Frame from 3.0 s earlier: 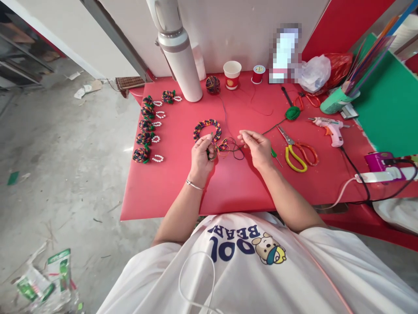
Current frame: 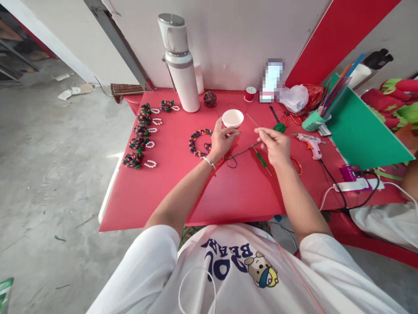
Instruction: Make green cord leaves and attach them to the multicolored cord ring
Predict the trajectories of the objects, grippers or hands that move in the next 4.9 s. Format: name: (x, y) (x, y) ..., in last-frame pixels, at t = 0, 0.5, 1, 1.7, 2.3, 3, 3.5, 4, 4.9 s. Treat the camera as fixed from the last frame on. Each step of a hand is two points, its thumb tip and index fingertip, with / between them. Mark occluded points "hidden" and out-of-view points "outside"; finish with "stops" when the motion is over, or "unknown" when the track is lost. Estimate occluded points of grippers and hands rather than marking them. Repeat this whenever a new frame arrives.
red and white paper cup: (233, 121) (243, 115) stops
scissors with yellow and red handles: (295, 164) (295, 164) (295, 164) (295, 164) (295, 164) (295, 164) (279, 161) (281, 160) (242, 176)
needle with thin red thread: (253, 122) (244, 134) (230, 154) (231, 153) (232, 155) (234, 154) (231, 152) (228, 150) (228, 154)
left hand: (237, 135)/(237, 134) (231, 128)/(231, 129) unknown
right hand: (260, 131)/(257, 129) (248, 143)/(247, 140) (234, 152)/(231, 152) (232, 154)/(229, 154) (235, 152)/(233, 155) (246, 151)/(246, 146) (286, 172)/(287, 157) (280, 170)/(286, 150) (239, 175)/(244, 157)

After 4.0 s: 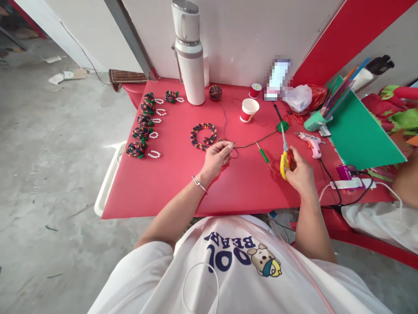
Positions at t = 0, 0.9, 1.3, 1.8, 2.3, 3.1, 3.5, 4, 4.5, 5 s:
scissors with yellow and red handles: (285, 155) (250, 168) (251, 169) (251, 169) (252, 169) (255, 164) (288, 162) (293, 163) stops
right hand: (282, 166)/(288, 147) (243, 169)/(248, 151) (242, 171)/(246, 155) (242, 171)/(246, 156) (243, 171)/(245, 157) (247, 165)/(251, 154) (289, 164)/(292, 157) (236, 146)/(235, 150) (237, 151)/(236, 138) (237, 151)/(237, 138)

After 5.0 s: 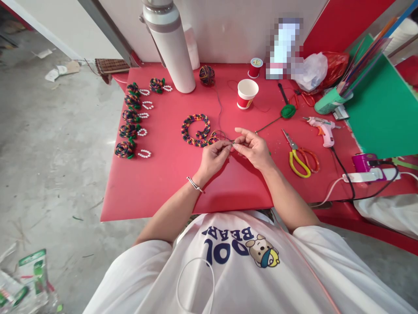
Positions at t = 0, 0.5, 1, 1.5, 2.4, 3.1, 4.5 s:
right hand: (233, 145)/(233, 129) (232, 146)/(233, 128) (233, 147)/(233, 129) (232, 147)/(233, 128) (232, 147)/(232, 129) (232, 146)/(232, 130) (226, 147)/(225, 137)

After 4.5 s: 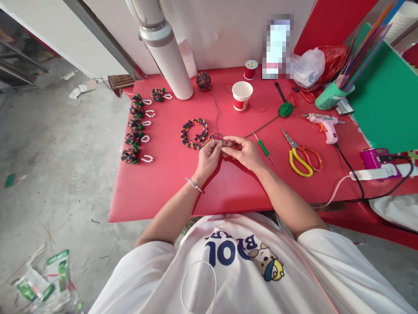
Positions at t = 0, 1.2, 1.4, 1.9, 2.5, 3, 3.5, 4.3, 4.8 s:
right hand: (222, 149)/(222, 139) (224, 142)/(224, 143) (225, 140)/(226, 145) (227, 143)/(227, 135) (227, 145)/(227, 132) (227, 146)/(227, 132) (227, 146)/(227, 132) (223, 144)/(224, 142) (224, 142)/(224, 142)

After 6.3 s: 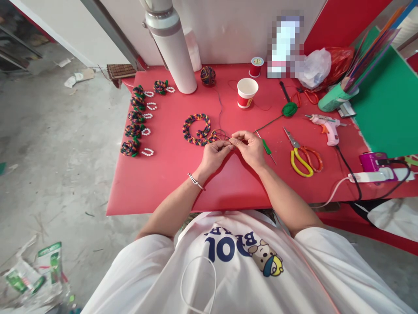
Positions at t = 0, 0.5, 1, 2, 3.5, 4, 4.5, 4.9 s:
left hand: (235, 145)/(233, 149) (229, 139)/(226, 143) (233, 144)/(231, 146) (233, 144)/(230, 148) (239, 151)/(234, 151) (227, 142)/(228, 148) stops
right hand: (229, 138)/(231, 137) (225, 140)/(225, 138) (227, 139)/(227, 139) (231, 138)/(226, 134) (230, 137)/(230, 128) (231, 138)/(233, 118) stops

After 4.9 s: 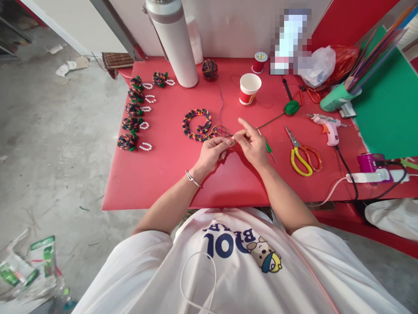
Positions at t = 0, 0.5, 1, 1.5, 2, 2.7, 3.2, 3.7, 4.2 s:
left hand: (234, 139)/(230, 146) (230, 136)/(227, 147) (233, 138)/(230, 144) (233, 139)/(231, 145) (233, 138)/(229, 143) (227, 135)/(225, 140) (225, 136)/(227, 135) (223, 137)/(222, 139) (223, 137)/(222, 139)
right hand: (235, 133)/(236, 117) (232, 136)/(232, 125) (241, 129)/(238, 121) (229, 136)/(230, 144) (253, 136)/(255, 137) (238, 138)/(236, 140) (235, 141)/(233, 143) stops

